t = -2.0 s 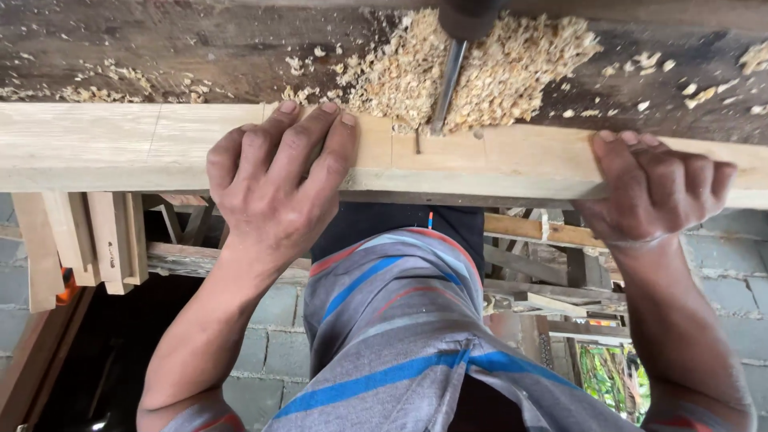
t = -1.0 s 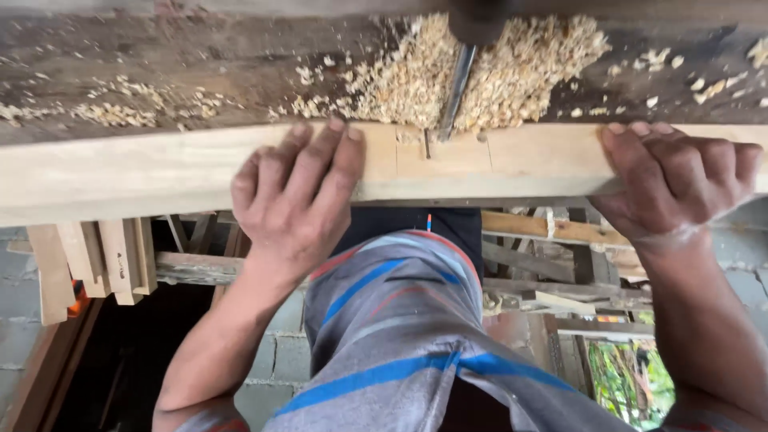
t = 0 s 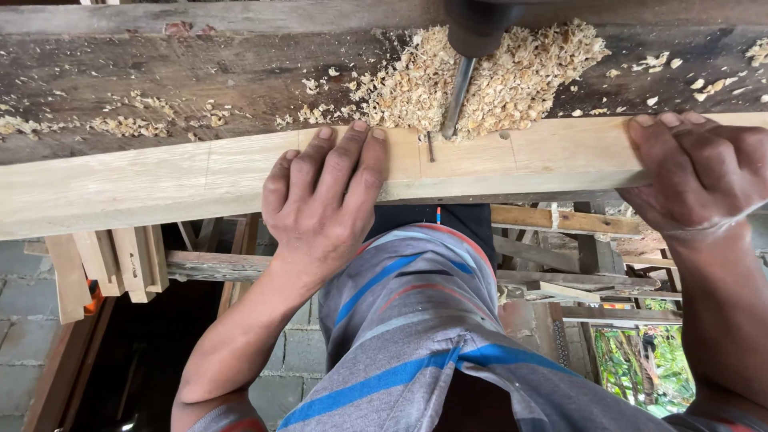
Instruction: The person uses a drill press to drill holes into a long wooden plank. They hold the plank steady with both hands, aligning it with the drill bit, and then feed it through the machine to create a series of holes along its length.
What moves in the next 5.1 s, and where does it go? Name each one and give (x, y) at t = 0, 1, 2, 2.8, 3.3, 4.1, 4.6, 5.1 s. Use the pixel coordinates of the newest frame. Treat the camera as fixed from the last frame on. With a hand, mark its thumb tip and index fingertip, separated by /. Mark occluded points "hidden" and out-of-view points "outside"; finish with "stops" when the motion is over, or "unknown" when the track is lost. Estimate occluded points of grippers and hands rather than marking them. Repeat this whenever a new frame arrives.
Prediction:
long pale wooden plank: (418, 163) (400, 166) (408, 164) (394, 202) (384, 190) (379, 180) (377, 179) (377, 174)
left hand: (373, 145)/(376, 136) (343, 143)/(353, 141) (355, 144)/(369, 135) (401, 209)/(428, 193) (330, 177)/(340, 175) (324, 156)/(331, 165) (317, 148)/(325, 163) (313, 147)/(324, 153)
right hand: (617, 152)/(636, 124) (606, 169)/(609, 118) (594, 175)/(616, 120) (587, 162)/(574, 163) (573, 194)/(604, 156) (586, 188)/(611, 142) (593, 179)/(612, 138) (597, 183)/(610, 138)

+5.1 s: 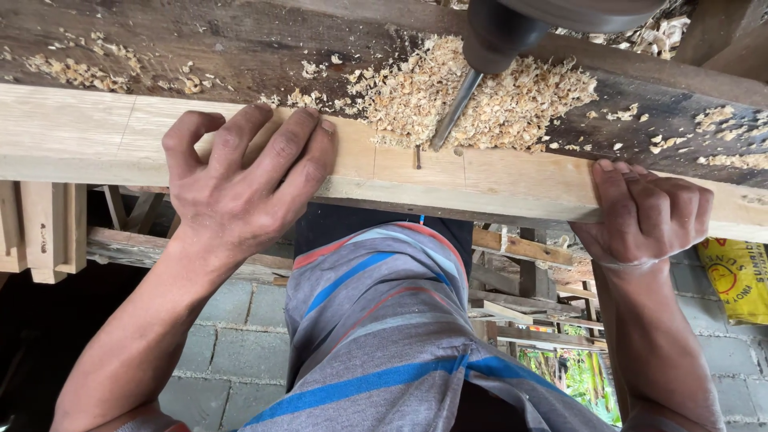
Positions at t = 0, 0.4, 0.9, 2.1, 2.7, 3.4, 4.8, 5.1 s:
long pale wooden plank: (374, 164) (373, 174) (381, 164) (392, 163) (384, 165) (428, 172) (367, 194) (357, 178)
left hand: (315, 121)/(326, 131) (330, 147)/(333, 151) (337, 129)/(347, 131) (348, 118)/(349, 127) (323, 119)/(330, 125) (401, 128)/(397, 133) (310, 183)/(329, 171) (291, 161)/(311, 149)
right hand: (582, 206)/(597, 166) (632, 162)/(620, 158) (609, 178)/(612, 166) (625, 181)/(617, 160) (574, 199)/(616, 157) (651, 189)/(643, 166) (543, 233)/(559, 187) (563, 217)/(561, 177)

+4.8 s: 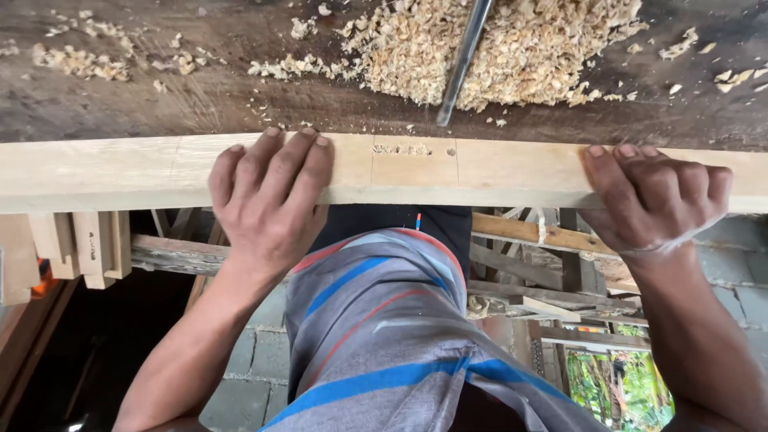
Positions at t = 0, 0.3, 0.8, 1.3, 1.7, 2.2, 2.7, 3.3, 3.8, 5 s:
long pale wooden plank: (372, 169) (358, 150) (361, 137) (364, 130) (360, 121) (361, 130) (356, 140) (354, 127) (355, 121) (362, 134)
left hand: (306, 157)/(327, 145) (281, 131)/(304, 119) (291, 104)/(305, 104) (295, 94)/(309, 98) (292, 73)/(306, 81) (280, 105)/(307, 90) (297, 104)/(306, 107) (291, 99)/(305, 93) (292, 62)/(300, 73) (303, 104)/(316, 96)
right hand: (576, 203)/(593, 149) (599, 181)/(594, 137) (594, 182)/(609, 124) (633, 151)/(617, 117) (612, 159)/(625, 106) (635, 117)/(631, 112) (573, 172)/(616, 111) (607, 149)/(613, 104) (641, 156)/(603, 119) (587, 184)/(612, 117)

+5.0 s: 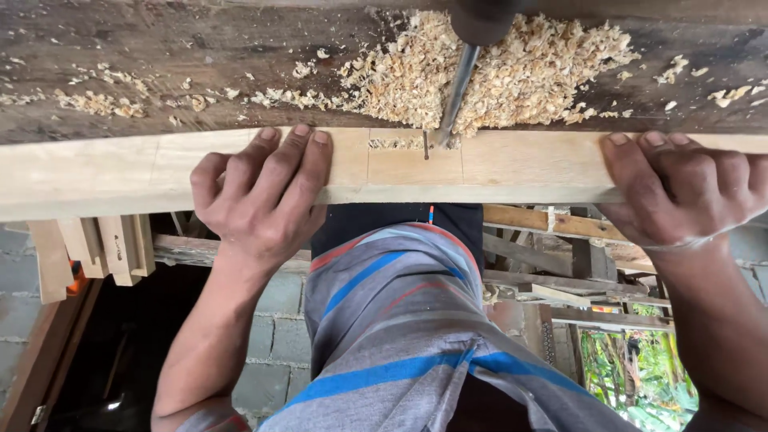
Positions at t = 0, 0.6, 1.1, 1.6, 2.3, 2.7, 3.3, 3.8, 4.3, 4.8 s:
long pale wooden plank: (368, 167) (373, 156) (372, 166) (373, 165) (373, 160) (378, 155) (390, 157) (393, 155) (422, 166) (373, 183)
left hand: (313, 149)/(325, 138) (303, 128)/(324, 120) (311, 150)/(329, 141) (325, 138)/(328, 134) (329, 132)/(332, 134) (333, 124)/(338, 121) (342, 121)/(346, 123) (341, 131)/(348, 121) (381, 141)/(377, 137) (404, 299)/(265, 355)
right hand: (587, 205)/(613, 138) (576, 212)/(608, 149) (597, 173)/(625, 133) (599, 181)/(630, 131) (620, 166)/(632, 123) (620, 133)/(639, 127) (635, 150)/(639, 143) (633, 137)/(668, 122) (694, 154)/(709, 125) (709, 178)/(671, 251)

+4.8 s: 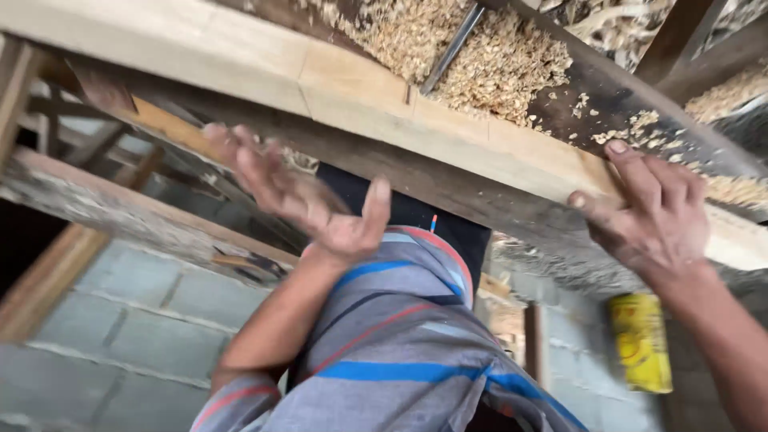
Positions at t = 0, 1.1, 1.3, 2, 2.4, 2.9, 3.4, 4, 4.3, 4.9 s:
long pale wooden plank: (358, 107) (379, 97) (376, 91) (390, 78) (390, 68) (388, 61) (384, 49) (369, 53) (385, 63) (429, 75)
left hand: (381, 178)/(243, 158) (357, 58)/(237, 80) (432, 139)/(347, 67) (389, 14)/(390, 25) (391, 13)/(392, 19) (381, 12)/(382, 16) (373, 0)/(378, 1) (353, 6)/outside (373, 21)/(376, 16) (406, 55)/(435, 36)
right hand: (603, 178)/(585, 194) (586, 160)/(539, 159) (602, 158)/(595, 142) (581, 157)/(573, 137) (560, 171)/(568, 136) (551, 155)/(571, 121) (565, 139)/(562, 112) (553, 149)/(564, 116) (556, 158)/(575, 124) (583, 161)/(613, 131)

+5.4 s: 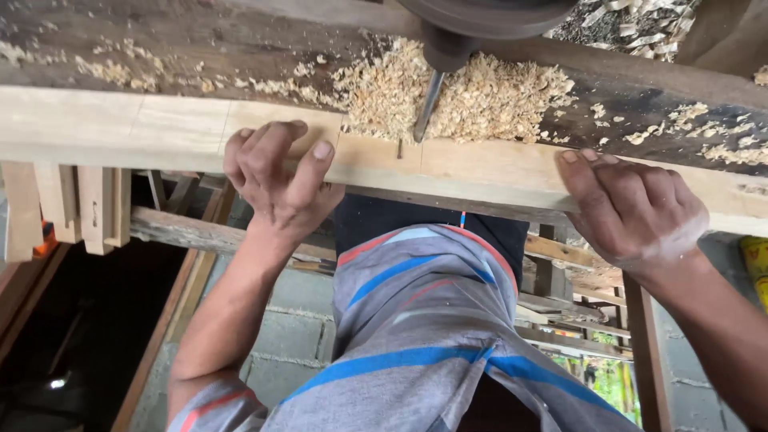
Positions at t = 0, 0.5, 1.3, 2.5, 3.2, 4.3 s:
long pale wooden plank: (347, 154) (405, 161) (417, 166) (374, 158) (361, 152) (349, 152)
left hand: (307, 163)/(325, 146) (380, 155)/(398, 164) (394, 155)/(411, 162) (329, 172)/(353, 133) (334, 170)/(341, 132) (312, 174)/(323, 128)
right hand: (606, 176)/(565, 152) (585, 199)/(631, 158) (634, 193)/(633, 166) (608, 171)/(598, 152) (599, 193)/(590, 151) (587, 159)/(564, 139)

